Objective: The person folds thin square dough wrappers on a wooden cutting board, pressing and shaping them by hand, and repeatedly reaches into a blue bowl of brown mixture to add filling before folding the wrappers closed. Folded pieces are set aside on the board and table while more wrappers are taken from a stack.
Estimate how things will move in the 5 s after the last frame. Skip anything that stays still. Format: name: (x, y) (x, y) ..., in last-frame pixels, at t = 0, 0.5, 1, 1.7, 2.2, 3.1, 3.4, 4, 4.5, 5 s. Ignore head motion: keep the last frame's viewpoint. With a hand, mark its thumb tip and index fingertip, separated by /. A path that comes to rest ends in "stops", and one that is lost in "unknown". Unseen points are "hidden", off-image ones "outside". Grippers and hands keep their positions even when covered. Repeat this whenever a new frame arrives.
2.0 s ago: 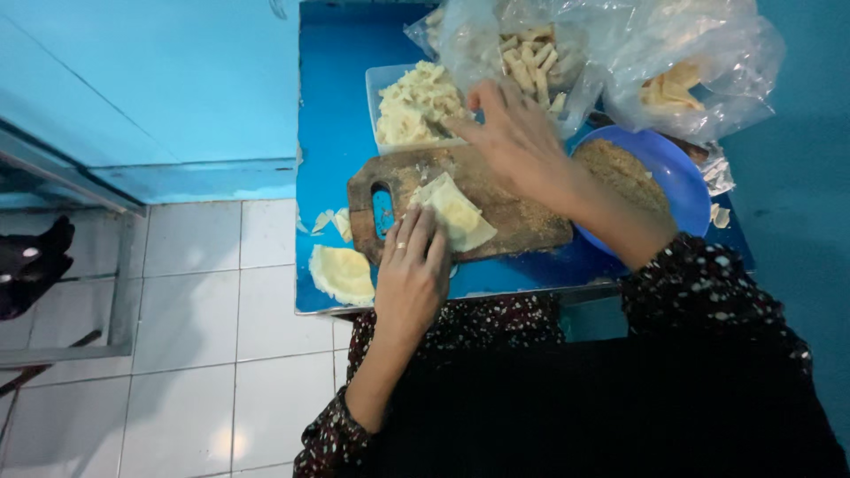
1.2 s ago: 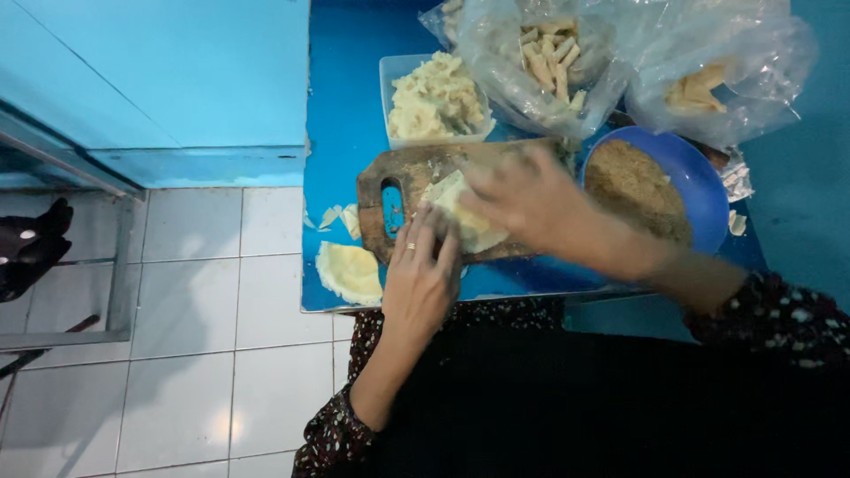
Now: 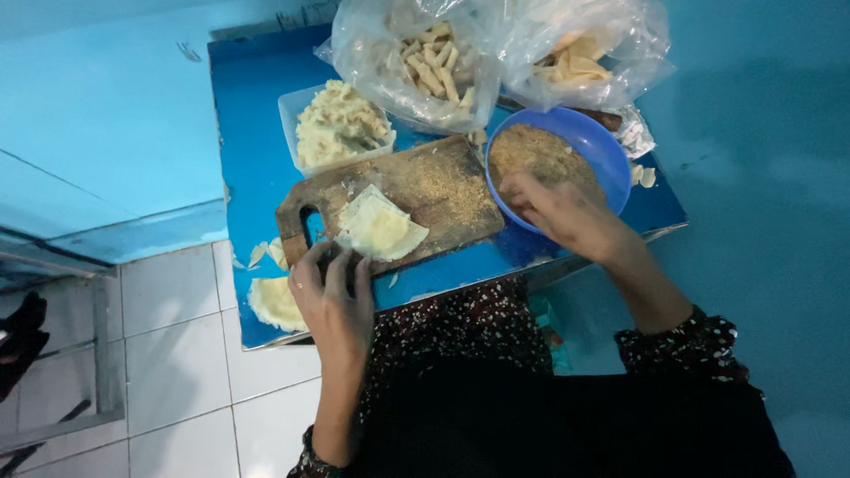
thin square dough wrapper: (385, 227) (385, 227) (377, 229) (373, 229) (373, 228) (381, 226) (383, 225) (382, 225) (379, 219) (381, 202)
left hand: (365, 262)/(346, 250) (360, 259)/(347, 255) (364, 254)/(353, 250) (376, 257)/(370, 244) (369, 279)/(368, 256) (378, 255)/(373, 248) (378, 240)/(369, 239) (376, 246)/(367, 239) (369, 214)/(349, 208) (371, 249)/(361, 233)
right hand: (522, 211)/(508, 186) (451, 208)/(464, 187) (402, 230)/(408, 208) (409, 244)/(403, 231) (393, 257)/(388, 240) (400, 241)/(397, 231) (398, 235)/(406, 225) (400, 235)/(400, 228) (392, 217)/(395, 208) (375, 213)/(386, 192)

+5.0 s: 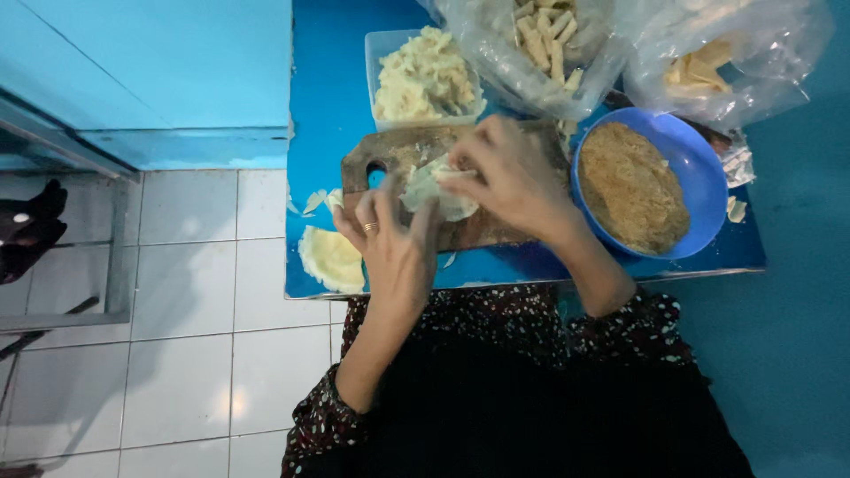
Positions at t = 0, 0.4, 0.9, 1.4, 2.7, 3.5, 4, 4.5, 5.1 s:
thin square dough wrapper: (454, 174) (533, 47) hidden hidden hidden hidden hidden hidden hidden
thin square dough wrapper: (448, 199) (454, 193) (464, 209) (459, 220) (467, 219) (466, 220) (457, 207) (456, 210) (457, 216)
left hand: (433, 222)/(428, 202) (438, 231)/(439, 222) (469, 249)/(466, 230) (427, 237)/(408, 225) (459, 249)/(462, 219) (460, 254)/(454, 221) (456, 259)/(453, 220) (450, 249)/(455, 227) (446, 233)/(438, 226)
right hand: (447, 185)/(462, 164) (536, 76)/(542, 49) (597, 205)/(593, 184) (597, 209)/(605, 196) (484, 228)/(500, 202) (483, 215)/(498, 206) (475, 224)/(476, 212) (475, 248)/(461, 222) (469, 231)/(466, 222)

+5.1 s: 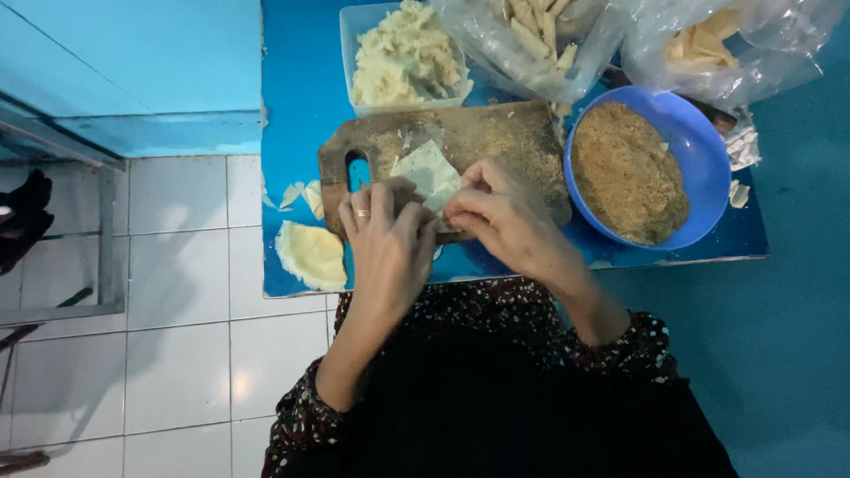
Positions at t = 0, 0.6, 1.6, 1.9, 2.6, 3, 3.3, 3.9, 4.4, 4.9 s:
thin square dough wrapper: (442, 206) (443, 216) (450, 216) (448, 214) (448, 225) (449, 218) (442, 217) (504, 127) hidden hidden
thin square dough wrapper: (425, 170) (425, 170) (425, 170) (425, 170) (425, 170) (425, 170) (425, 170) (425, 170) (442, 179) (456, 206)
left hand: (431, 224)/(422, 216) (429, 237)/(428, 222) (439, 226)/(432, 210) (434, 233)/(436, 218) (428, 247)/(431, 221) (432, 214)/(430, 200) (403, 217)/(408, 190) (401, 182)/(387, 172) (413, 172)/(402, 166) (425, 196)/(411, 190)
right hand: (456, 222)/(452, 212) (453, 230)/(456, 221) (459, 226)/(458, 206) (456, 227)/(453, 214) (456, 241)/(461, 225) (464, 212)/(463, 197) (457, 239)/(452, 214) (525, 136)/(522, 115) (599, 154)/(602, 134) (594, 199)/(595, 182)

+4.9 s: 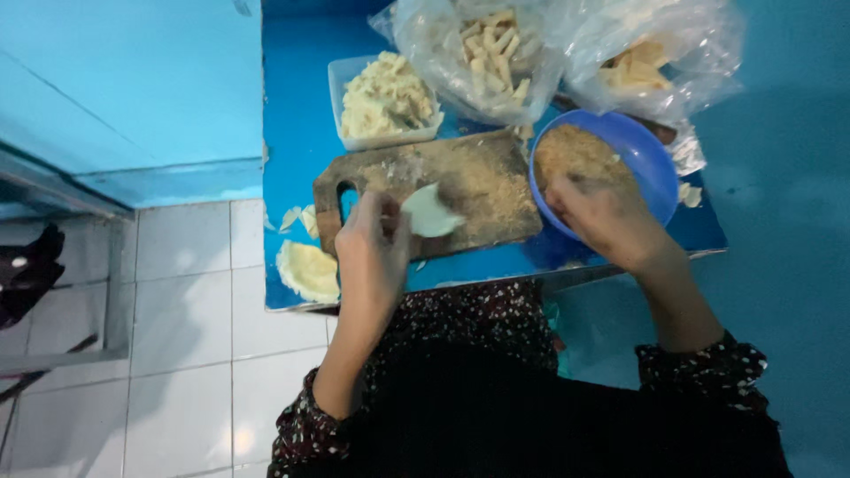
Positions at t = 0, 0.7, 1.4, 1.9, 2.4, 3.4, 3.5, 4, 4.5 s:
thin square dough wrapper: (429, 212) (398, 222) (404, 225) (397, 223) stops
left hand: (408, 213)/(395, 208) (382, 237)/(377, 243) (399, 248)/(394, 239) (398, 245)/(392, 243) (391, 269)/(384, 248) (394, 250)/(386, 238) (392, 245)/(383, 237) (385, 244)/(388, 237) (399, 241)/(388, 238)
right hand: (563, 209)/(560, 194) (406, 247)/(396, 234) (428, 232)/(436, 224) (417, 240)/(417, 230) (414, 261)/(415, 235) (409, 249)/(410, 236) (409, 242)/(412, 234) (412, 246)/(412, 234) (411, 234)/(413, 222)

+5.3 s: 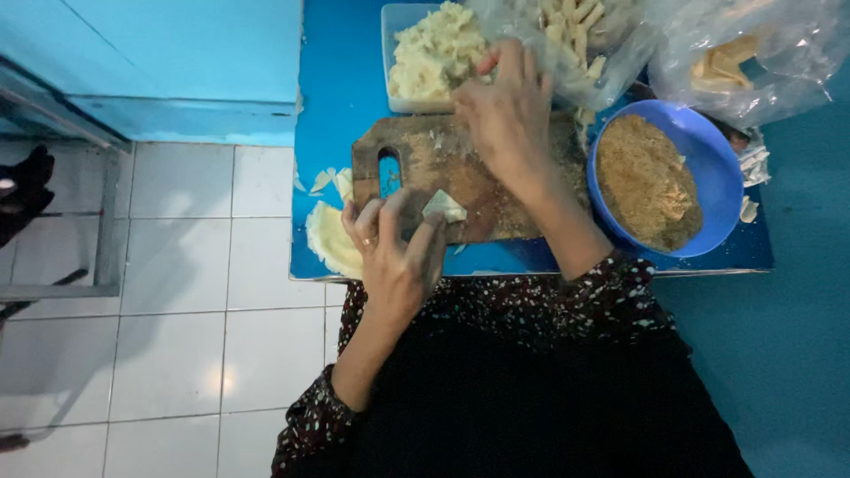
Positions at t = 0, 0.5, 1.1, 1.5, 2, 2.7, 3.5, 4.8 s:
thin square dough wrapper: (444, 208) (444, 207) (442, 199) (440, 196) (442, 187) (488, 147) hidden hidden
stack of dough wrappers: (333, 240) (333, 240) (333, 240) (333, 240) (333, 240) (345, 240) (379, 255) (478, 224)
left hand: (438, 229)/(437, 216) (440, 226)/(437, 217) (436, 213)/(427, 208) (425, 198)/(420, 189) (300, 221)/(274, 204) (331, 229)/(302, 213) (339, 240)/(312, 196) (436, 213)/(443, 211)
right hand: (459, 113)/(459, 97) (476, 200)/(443, 186) (447, 220)/(452, 204) (452, 201)/(456, 182) (443, 168)/(454, 160) (502, 162)/(502, 150) (371, 264)/(366, 181) (486, 191)/(488, 140)

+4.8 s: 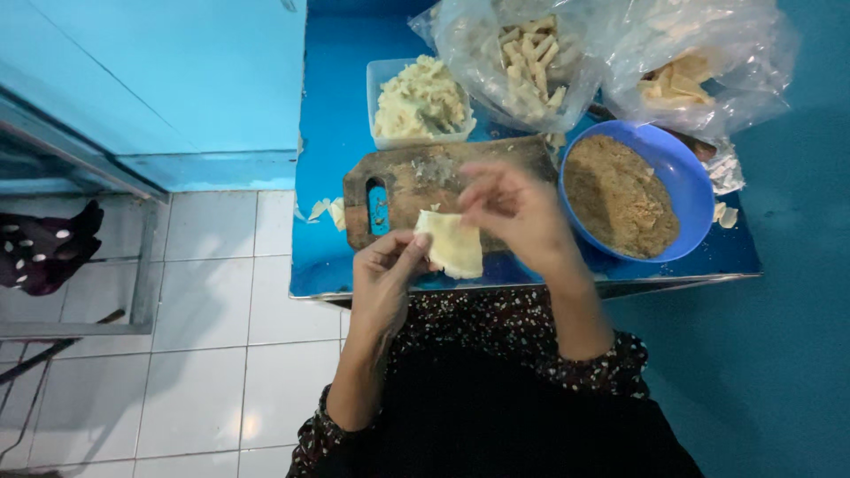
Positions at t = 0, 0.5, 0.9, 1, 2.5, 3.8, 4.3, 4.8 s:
stack of dough wrappers: (450, 244) (451, 226) (450, 242) (447, 242) (431, 230) (344, 252) stops
thin square dough wrapper: hidden hidden hidden hidden hidden (440, 227) (442, 233) (447, 212)
thin square dough wrapper: hidden hidden hidden hidden hidden (452, 210) (499, 161) (506, 161)
left hand: (422, 239)/(430, 237) (437, 247)/(440, 232) (436, 244)/(435, 245) (436, 244)/(436, 244) (416, 254)/(419, 247) (430, 252)/(428, 227) (436, 236)/(422, 239) (444, 216)/(420, 204)
right hand: (463, 215)/(461, 171) (467, 233)/(459, 226) (470, 242)/(462, 237) (471, 247)/(462, 242) (440, 250)/(436, 235) (468, 199)/(465, 196) (516, 146)/(515, 147) (528, 149)/(532, 147)

